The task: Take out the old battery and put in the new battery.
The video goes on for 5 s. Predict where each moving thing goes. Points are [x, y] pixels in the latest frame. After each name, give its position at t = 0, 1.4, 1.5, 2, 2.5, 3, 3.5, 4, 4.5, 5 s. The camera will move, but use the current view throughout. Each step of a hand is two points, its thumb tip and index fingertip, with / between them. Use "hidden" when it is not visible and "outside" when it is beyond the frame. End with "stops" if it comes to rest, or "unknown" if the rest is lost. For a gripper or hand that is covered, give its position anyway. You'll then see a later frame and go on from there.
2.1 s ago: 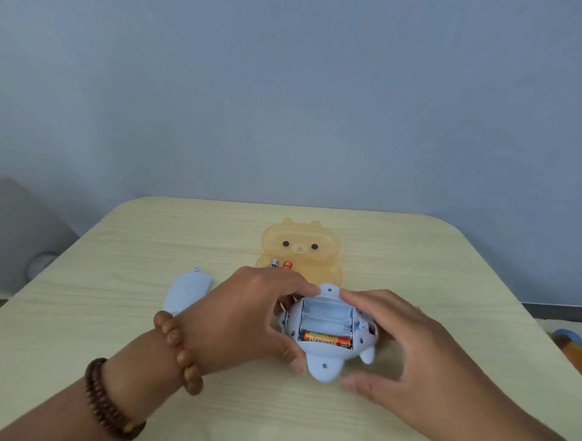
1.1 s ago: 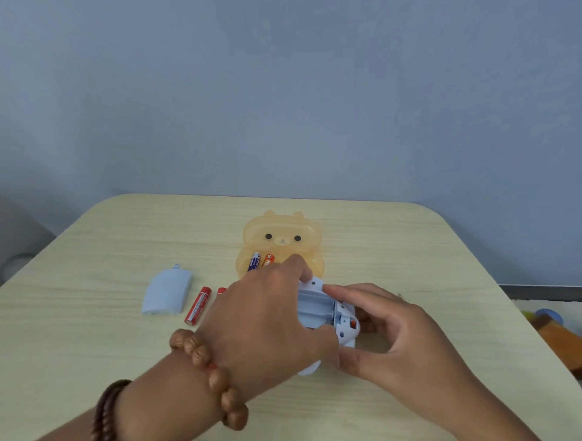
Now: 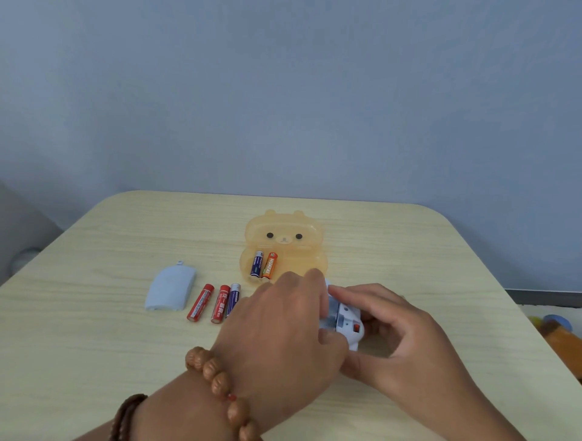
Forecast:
light blue plastic toy: [340, 323] [312, 317] [311, 317] [310, 317] [312, 317] [312, 319] [315, 322] stops
orange battery: hidden [263, 244] [272, 255] [276, 268] stops
red battery: [201, 303] [201, 303] [201, 303] [201, 303] [201, 303] [205, 284] [308, 292] [311, 264] [323, 270] [324, 287]
left hand: [344, 322]/[330, 302] [273, 264]/[273, 235] [283, 276]/[283, 244] [284, 285]/[285, 263] [191, 324]/[209, 260] [214, 304]/[227, 269] [329, 264]/[321, 283] [304, 279]/[319, 268] [318, 262]/[335, 270] [326, 299]/[330, 286]
right hand: [331, 364]/[327, 295] [333, 361]/[329, 284] [330, 360]/[329, 284] [327, 358]/[329, 284] [331, 364]/[328, 286] [328, 361]/[328, 287] stops

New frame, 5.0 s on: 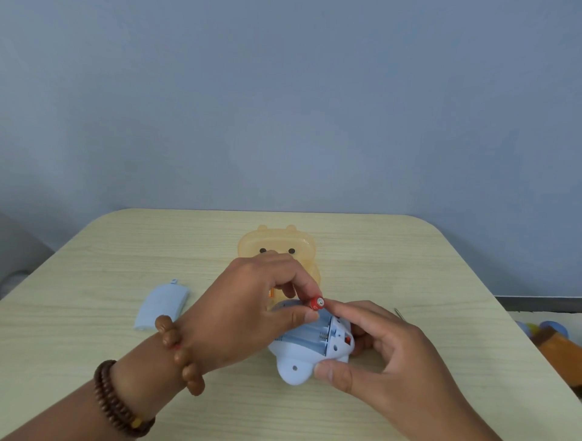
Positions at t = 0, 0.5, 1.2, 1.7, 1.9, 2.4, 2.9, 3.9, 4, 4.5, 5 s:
red battery: [315, 304] [311, 314] [312, 321] [322, 320] [322, 320] [305, 323] stops
red battery: [202, 320] [202, 320] [202, 320] [202, 320] [202, 320] [202, 320] [243, 325] [301, 332] [302, 332] [309, 335] [295, 340]
left hand: [318, 316]/[321, 303] [313, 325]/[325, 306] [311, 319]/[312, 323] [320, 370]/[329, 318] [322, 372]/[331, 320] [221, 351]/[245, 279] [268, 298]/[253, 299] [306, 333]/[309, 322] [309, 329]/[307, 317] [310, 336]/[301, 324] [294, 312]/[284, 288]

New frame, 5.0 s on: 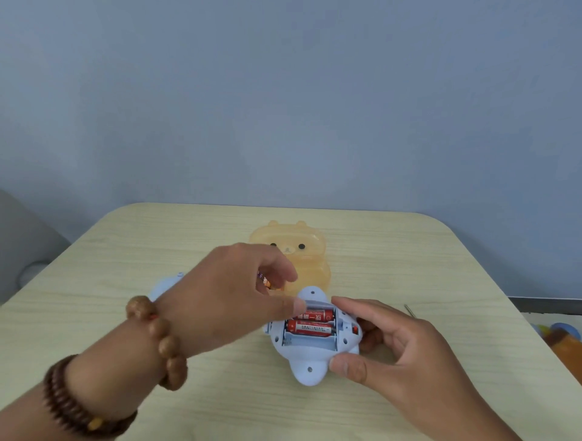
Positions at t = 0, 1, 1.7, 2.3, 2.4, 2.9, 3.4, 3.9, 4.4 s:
light blue plastic toy: [315, 335] [308, 336] [309, 337] [318, 348] [318, 349] [321, 349] [325, 347] [311, 336] [312, 337]
dark blue battery: [236, 315] [236, 315] [272, 299] [318, 332] [321, 339] [326, 346] [323, 354] [308, 344] [308, 344]
left hand: [306, 304]/[297, 281] [248, 337]/[257, 278] [287, 308]/[295, 294] [320, 346]/[340, 332] [326, 347]/[344, 338] [325, 349]/[336, 346] [309, 345]/[326, 354] [326, 382]/[336, 275] [323, 383]/[318, 299]
right hand: [334, 373]/[332, 299] [332, 376]/[328, 300] [334, 378]/[329, 302] [328, 379]/[323, 305] [331, 379]/[324, 303] [332, 379]/[325, 310] [324, 379]/[324, 311] [335, 369]/[328, 302] [332, 327]/[321, 302]

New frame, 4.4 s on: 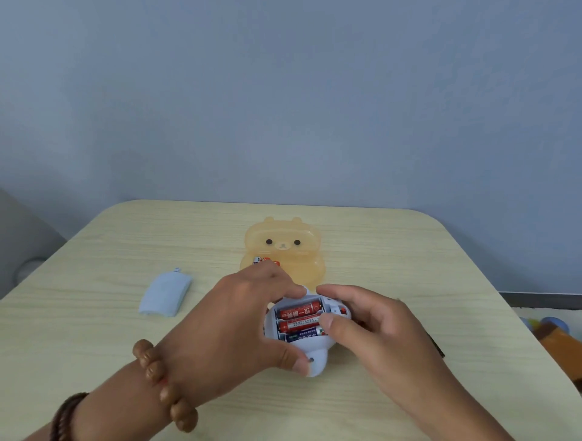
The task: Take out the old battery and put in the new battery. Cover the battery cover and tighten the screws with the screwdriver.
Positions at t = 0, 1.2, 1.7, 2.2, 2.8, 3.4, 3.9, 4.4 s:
light blue plastic toy: [306, 328] [302, 327] [302, 327] [308, 328] [310, 334] [312, 339] [317, 338] [314, 347]
light blue battery cover: [166, 294] [166, 294] [270, 274] [289, 293] [299, 307] [300, 319] [306, 319] [300, 329]
left hand: [316, 372]/[313, 292] [200, 284]/[174, 251] [277, 289]/[284, 251] [292, 315]/[307, 274] [301, 329]/[319, 277] [314, 337]/[322, 296] [319, 336]/[325, 298] [316, 339]/[319, 305]
right hand: [326, 319]/[315, 295] [323, 361]/[316, 294] [320, 359]/[317, 291] [317, 353]/[318, 295] [319, 354]/[319, 296] [310, 360]/[312, 301] [317, 356]/[316, 297] [326, 295]/[316, 313]

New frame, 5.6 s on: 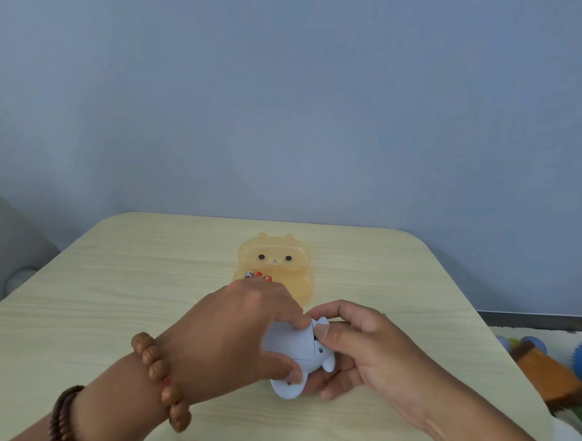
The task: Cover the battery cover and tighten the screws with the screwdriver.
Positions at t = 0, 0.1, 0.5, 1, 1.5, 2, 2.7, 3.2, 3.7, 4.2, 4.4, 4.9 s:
light blue plastic toy: [300, 356] [304, 360] [305, 357] [306, 358] [310, 359] stops
light blue battery cover: [289, 342] [294, 347] [294, 345] [296, 347] [299, 348] [306, 351] [302, 350] stops
small black-handled screwdriver: [402, 343] [402, 343] [398, 347] [404, 318] [354, 330] [339, 330] [335, 336] [343, 321] [350, 314] [352, 320] [340, 332] [338, 335]
left hand: [310, 378]/[314, 317] [312, 381]/[317, 320] [315, 377]/[315, 322] [317, 378]/[316, 323] [322, 378]/[320, 323] [326, 375]/[332, 319] [324, 376]/[330, 322] stops
right hand: [317, 326]/[305, 323] [324, 332]/[310, 310] [380, 369]/[390, 353] [402, 317]/[402, 320] [362, 326]/[355, 332] [323, 309]/[349, 320] [318, 316]/[352, 321] [317, 308]/[345, 311] [323, 316]/[344, 309] [335, 321]/[346, 312] [324, 312]/[356, 316] [317, 312]/[362, 318]

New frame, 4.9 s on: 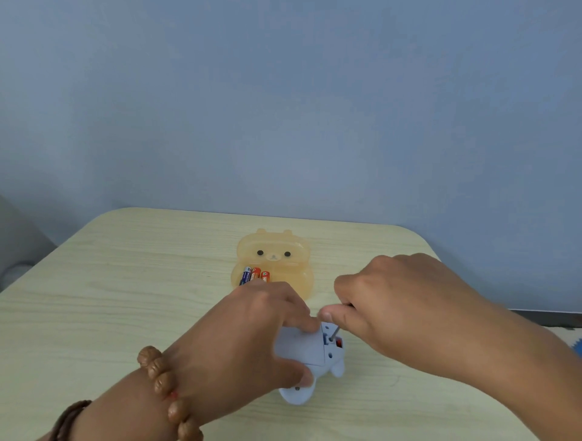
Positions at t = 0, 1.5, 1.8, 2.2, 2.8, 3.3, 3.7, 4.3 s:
light blue plastic toy: [309, 358] [310, 356] [306, 355] [306, 354] [306, 354] [298, 349] [310, 335] [231, 205]
light blue battery cover: [299, 346] [300, 345] [295, 342] [296, 343] [295, 344] [288, 341] hidden hidden
small black-handled screwdriver: [336, 331] [347, 319] [351, 325] [407, 330] [410, 341] [406, 338] [401, 336] [393, 333]
left hand: [321, 375]/[332, 321] [322, 375]/[329, 320] [318, 372]/[320, 317] [315, 368]/[318, 312] [318, 371]/[320, 314] [314, 369]/[322, 300] [298, 360]/[312, 276] [211, 233]/[225, 189]
right hand: [316, 307]/[361, 313] [317, 318]/[344, 318] [348, 331]/[356, 339] [401, 345]/[395, 340] [392, 342]/[400, 323] [309, 380]/[299, 320] [340, 297]/[327, 339] [246, 228]/[250, 195]

